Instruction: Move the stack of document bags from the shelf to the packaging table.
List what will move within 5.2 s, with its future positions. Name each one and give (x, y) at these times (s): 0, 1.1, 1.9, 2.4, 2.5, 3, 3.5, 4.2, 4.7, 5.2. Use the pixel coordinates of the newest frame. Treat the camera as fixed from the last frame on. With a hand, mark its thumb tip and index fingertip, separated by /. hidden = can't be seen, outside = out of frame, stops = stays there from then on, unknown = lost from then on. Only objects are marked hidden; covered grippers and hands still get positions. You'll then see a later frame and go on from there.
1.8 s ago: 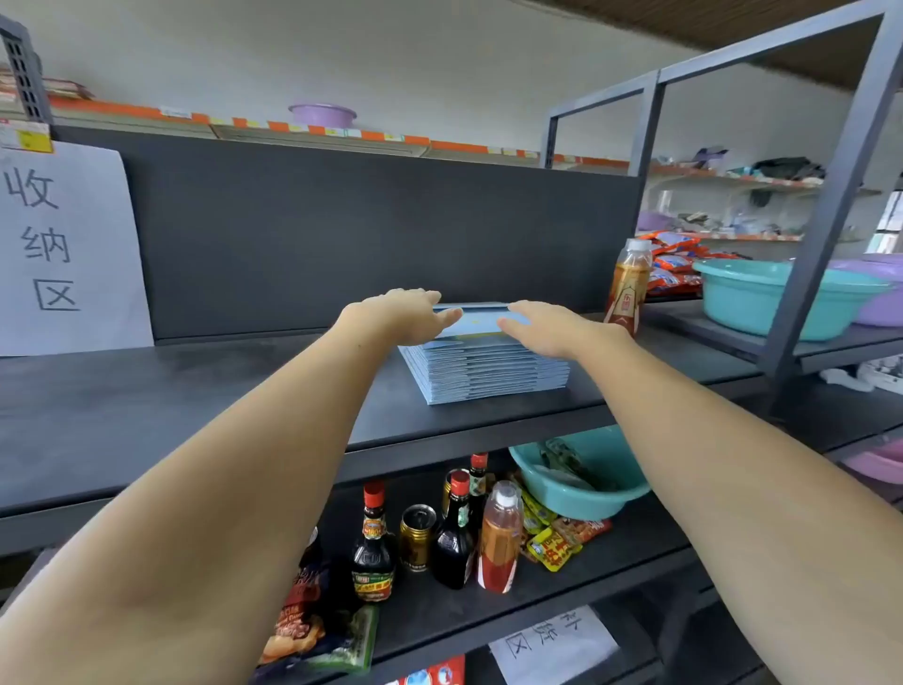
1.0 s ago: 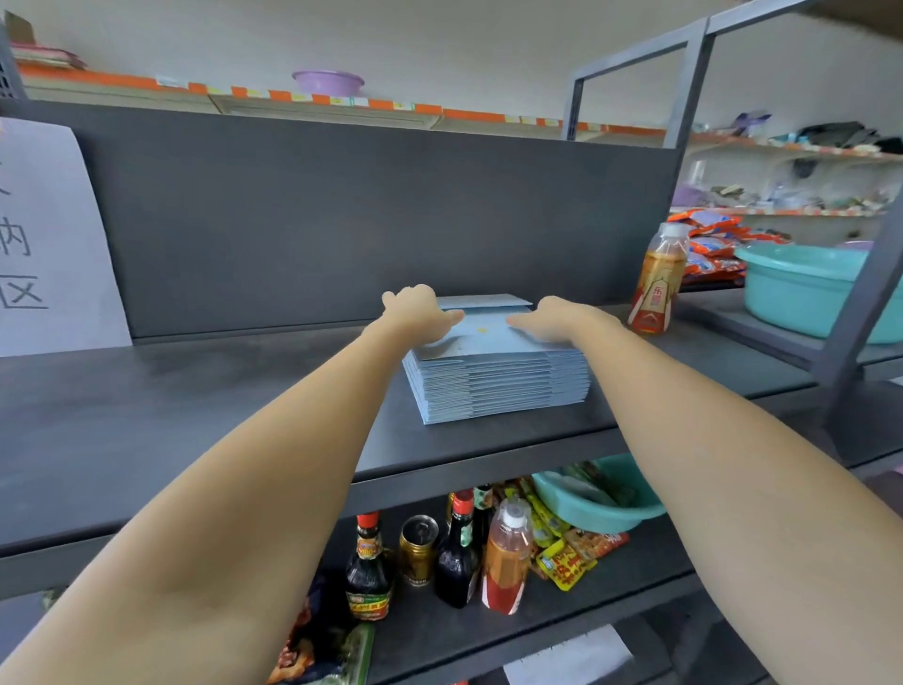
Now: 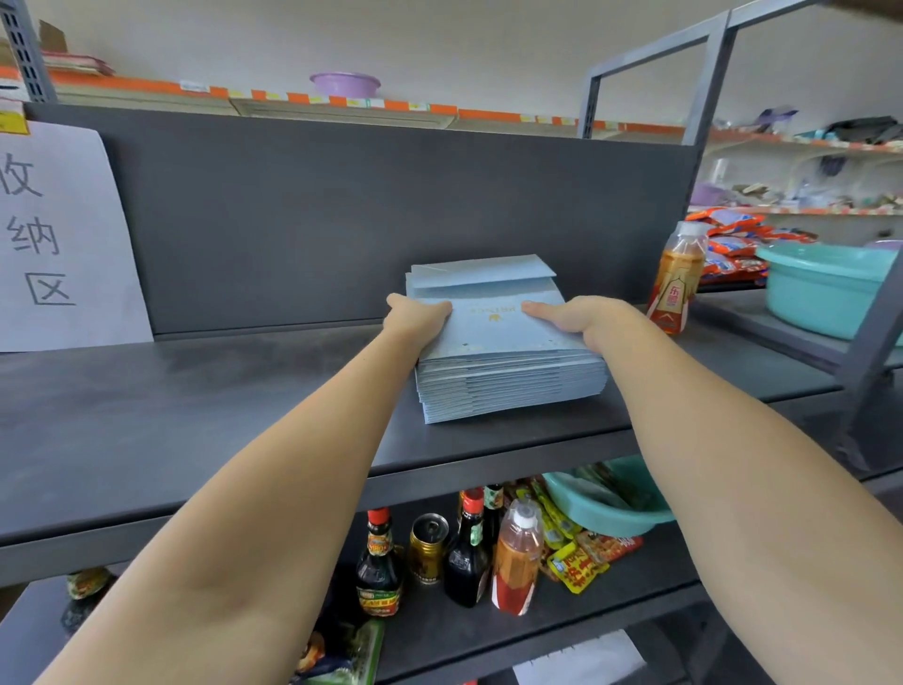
stack of light blue paper bags: (501, 342) (562, 417) outside outside outside outside outside outside outside outside
left hand: (447, 304)/(403, 307) (493, 368)/(456, 371) outside outside outside outside outside unknown
right hand: (513, 301)/(551, 326) (599, 376)/(619, 411) outside outside outside outside outside outside outside outside

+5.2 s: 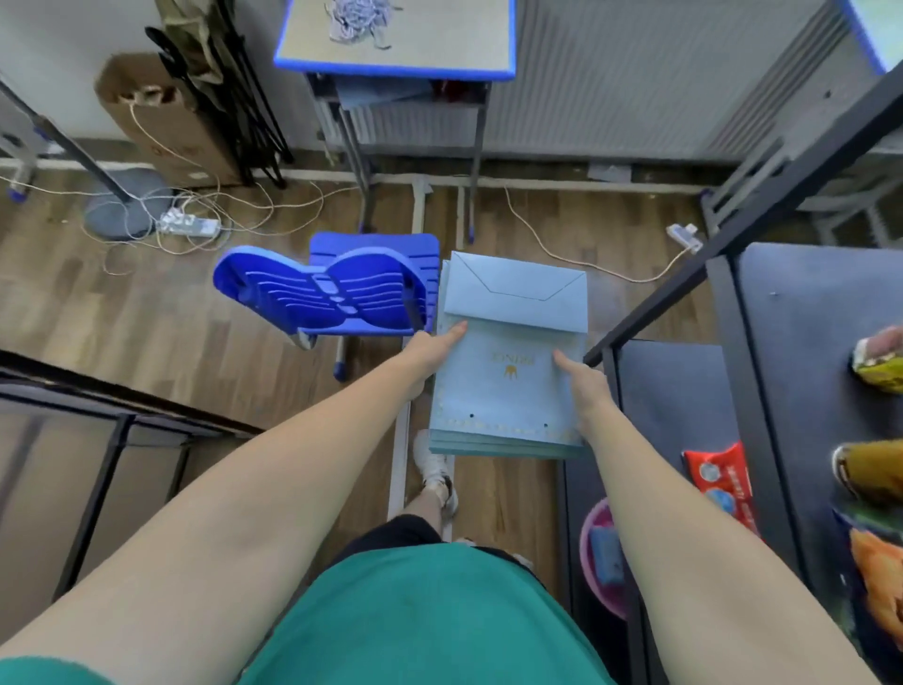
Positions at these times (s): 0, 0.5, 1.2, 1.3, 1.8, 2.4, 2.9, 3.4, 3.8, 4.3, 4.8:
stack of light blue paper bags: (511, 354) (512, 214) (487, 87) (484, 71) outside outside outside outside outside outside outside
left hand: (469, 317)/(451, 335) (471, 193)/(444, 231) (447, 72)/(421, 116) (441, 61)/(423, 98) outside/(434, 31) outside outside outside outside outside outside
right hand: (548, 351)/(555, 366) (551, 201)/(555, 232) (516, 77)/(521, 109) (512, 64)/(517, 95) outside/(517, 24) outside outside outside/(477, 0) outside outside outside

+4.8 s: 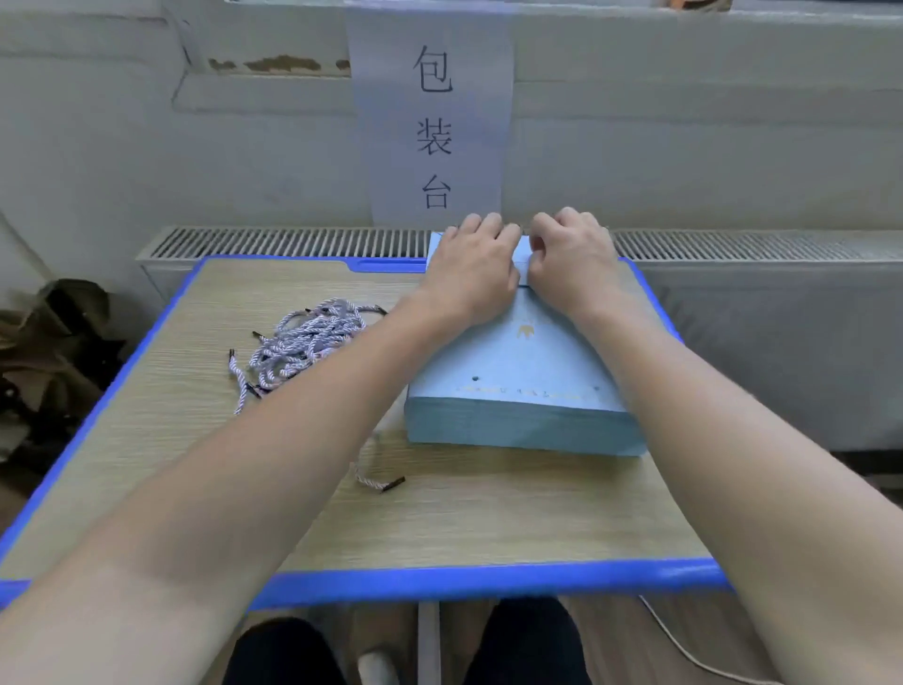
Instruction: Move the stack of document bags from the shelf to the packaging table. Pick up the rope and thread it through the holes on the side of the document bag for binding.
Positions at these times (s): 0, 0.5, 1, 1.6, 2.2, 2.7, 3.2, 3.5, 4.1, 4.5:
single light blue paper bag: hidden hidden hidden hidden (370, 290) (344, 296) (322, 303) (341, 298) (349, 299) (318, 274)
left hand: (503, 255)/(501, 245) (508, 271)/(498, 265) (494, 300)/(496, 294) (500, 286)/(505, 262) (343, 273)/(343, 249) (317, 274)/(320, 266) (338, 357)/(345, 298) (343, 352)/(345, 299) (347, 341)/(344, 299) (323, 305)/(332, 305)
right hand: (545, 244)/(541, 247) (529, 276)/(533, 270) (523, 268)/(532, 262) (520, 270)/(528, 257) (403, 262)/(391, 245) (353, 293)/(349, 291) (346, 323)/(354, 320) (378, 346)/(405, 357) (413, 358)/(415, 363) (320, 357)/(312, 352)

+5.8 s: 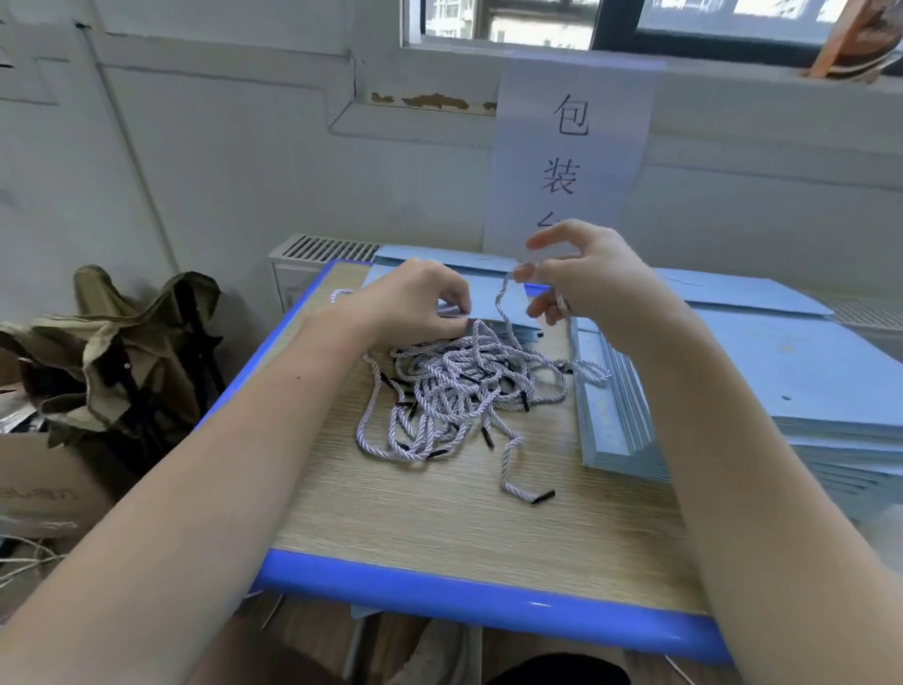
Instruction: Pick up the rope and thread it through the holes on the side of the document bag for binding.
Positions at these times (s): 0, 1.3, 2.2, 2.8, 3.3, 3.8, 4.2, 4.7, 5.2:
single light blue paper bag: (480, 294) (505, 293) (504, 317) (515, 324) stops
braided white rope with black tips: (505, 294) (545, 292) (512, 298) (521, 300) (545, 292) (533, 276) (536, 279) (524, 289) (519, 281)
left hand: (465, 322)/(464, 318) (501, 320)/(513, 317) (502, 340)/(503, 337) (514, 310)/(510, 316) (516, 299)/(510, 307) (514, 303)/(511, 307) (515, 304)/(512, 309) (519, 308)/(515, 312) (519, 303)/(521, 307)
right hand: (529, 274)/(527, 251) (554, 287)/(553, 288) (512, 304)/(518, 319) (511, 299)/(523, 303) (540, 300)/(527, 299) (533, 279)/(547, 302) (523, 284)/(545, 287) (521, 285)/(528, 298) (505, 291)/(523, 292)

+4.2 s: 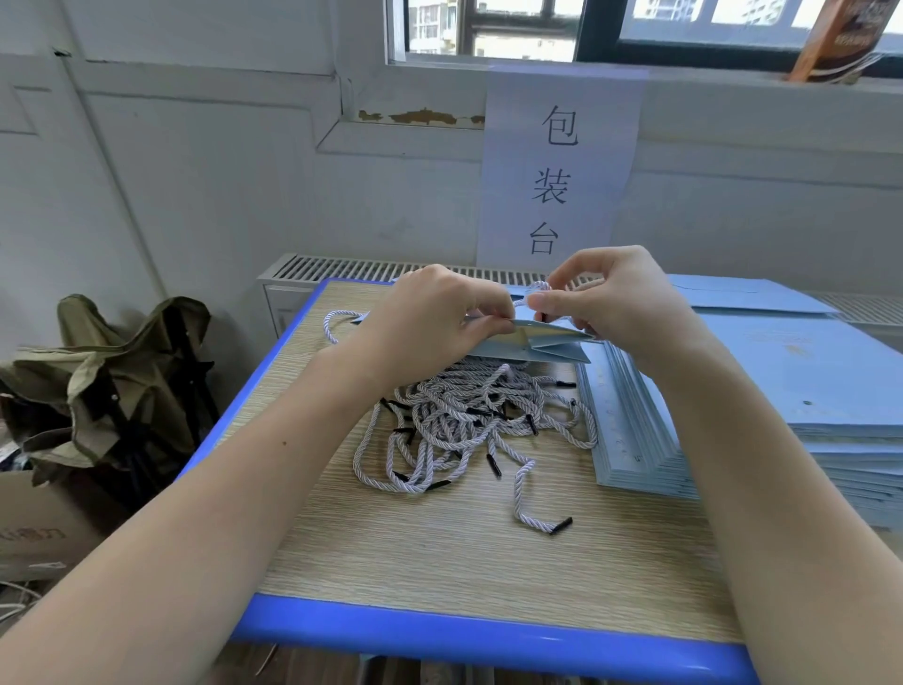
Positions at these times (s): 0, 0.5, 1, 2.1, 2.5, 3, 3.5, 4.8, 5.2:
single light blue paper bag: (519, 333) (519, 338) (515, 337) (515, 335) (513, 333) (507, 322) (515, 325) (518, 315) (495, 307)
braided white rope with black tips: (536, 291) (525, 301) (519, 294) (524, 300) (521, 297) (516, 291) (523, 302) stops
left hand: (517, 317)/(513, 323) (521, 322)/(516, 326) (521, 317)/(522, 320) (521, 315)/(517, 323) (522, 310)/(515, 314) (511, 297)/(503, 302) (514, 307)/(506, 311) (515, 315)/(503, 314) (512, 316)/(507, 310)
right hand: (524, 297)/(545, 298) (522, 298)/(529, 311) (505, 304)/(523, 305) (513, 309)/(526, 312) (521, 302)/(522, 303) (529, 307)/(524, 297) (546, 275)/(525, 275) (541, 291)/(529, 291) (553, 293)/(523, 293)

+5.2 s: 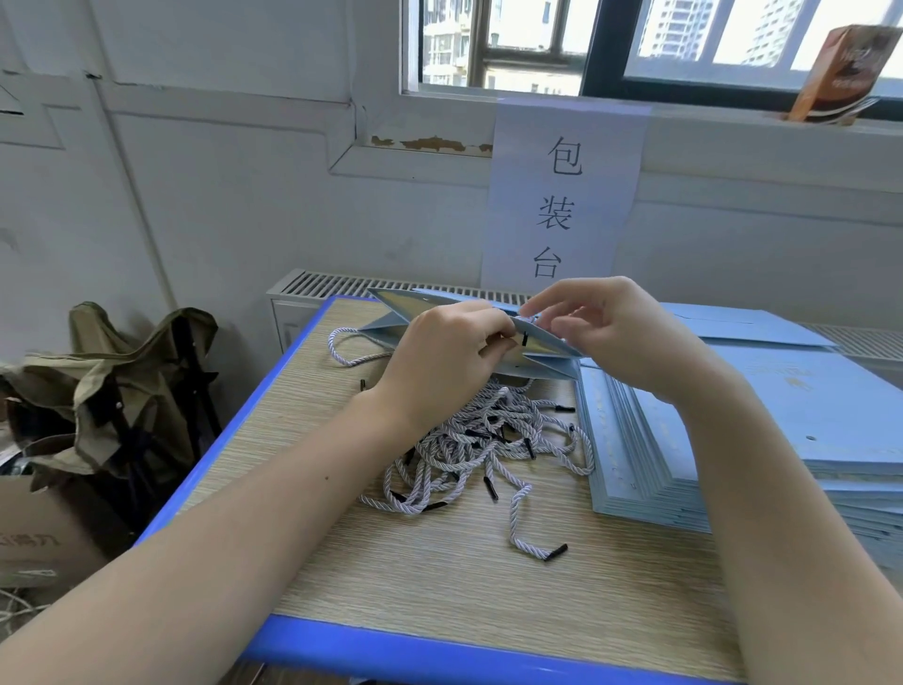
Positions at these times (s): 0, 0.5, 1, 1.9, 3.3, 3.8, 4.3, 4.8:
single light blue paper bag: (497, 331) (482, 313) (466, 300) (479, 237) (441, 252) (444, 257) (458, 249) (484, 297)
braided white rope with black tips: (526, 323) (522, 316) (517, 312) (512, 311) (508, 298) (520, 310) (528, 310) (555, 294)
left hand: (513, 340)/(508, 334) (515, 325)/(509, 326) (503, 317)/(499, 318) (481, 296)/(490, 302) (472, 298)/(496, 290) (484, 309)/(489, 305) (479, 298)/(472, 296) (491, 291)/(478, 285)
right hand: (554, 319)/(524, 319) (540, 323)/(520, 311) (521, 328)/(513, 312) (501, 335)/(505, 309) (498, 303)/(495, 277) (514, 313)/(503, 316) (537, 309)/(532, 311) (560, 282)/(562, 306)

